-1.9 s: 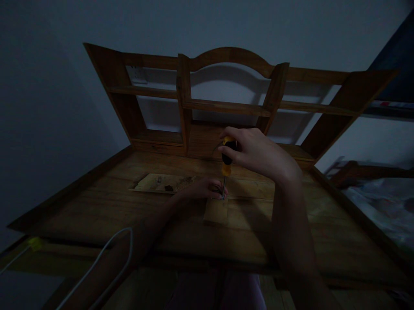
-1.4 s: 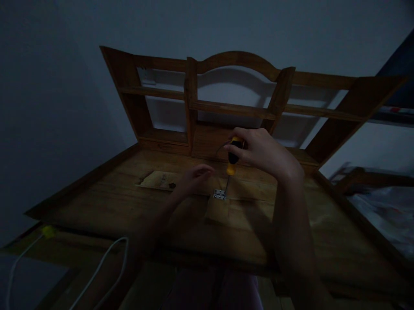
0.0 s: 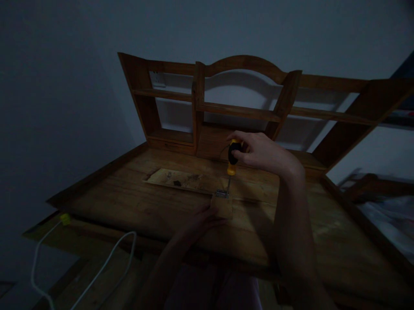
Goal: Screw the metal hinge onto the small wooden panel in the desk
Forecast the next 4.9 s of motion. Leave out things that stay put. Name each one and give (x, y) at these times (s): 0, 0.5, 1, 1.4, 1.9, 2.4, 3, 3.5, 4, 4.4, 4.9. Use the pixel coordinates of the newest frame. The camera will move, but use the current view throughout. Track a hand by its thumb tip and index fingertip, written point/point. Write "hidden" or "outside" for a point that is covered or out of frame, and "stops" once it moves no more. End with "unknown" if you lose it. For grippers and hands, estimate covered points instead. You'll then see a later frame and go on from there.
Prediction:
right hand: (234, 152)/(227, 142) (230, 150)/(225, 141) (229, 153)/(224, 145) (230, 154)/(226, 145) (228, 153)/(231, 150) (230, 149)/(235, 152) (229, 146)/(229, 150) (231, 146)/(233, 154) (231, 142)/(232, 151) (230, 142)/(232, 152) (230, 151)/(226, 148)

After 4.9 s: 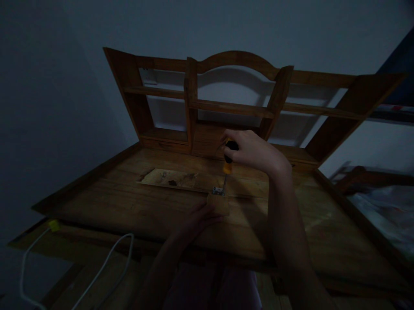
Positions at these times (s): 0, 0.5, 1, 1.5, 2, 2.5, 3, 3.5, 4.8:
right hand: (224, 148)/(220, 146) (226, 148)/(223, 147) (223, 149)/(223, 146) (221, 148)/(226, 146) (218, 147)/(232, 147) (225, 147)/(231, 144) (223, 148)/(227, 148) (223, 145)/(228, 148) (225, 146)/(228, 144)

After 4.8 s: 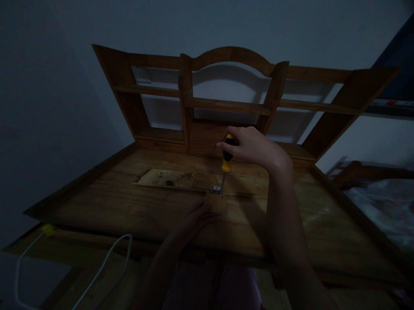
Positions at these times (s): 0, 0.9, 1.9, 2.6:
left hand: (212, 204)/(213, 199) (212, 203)/(213, 200) (218, 209)/(216, 201) (219, 210)/(216, 201)

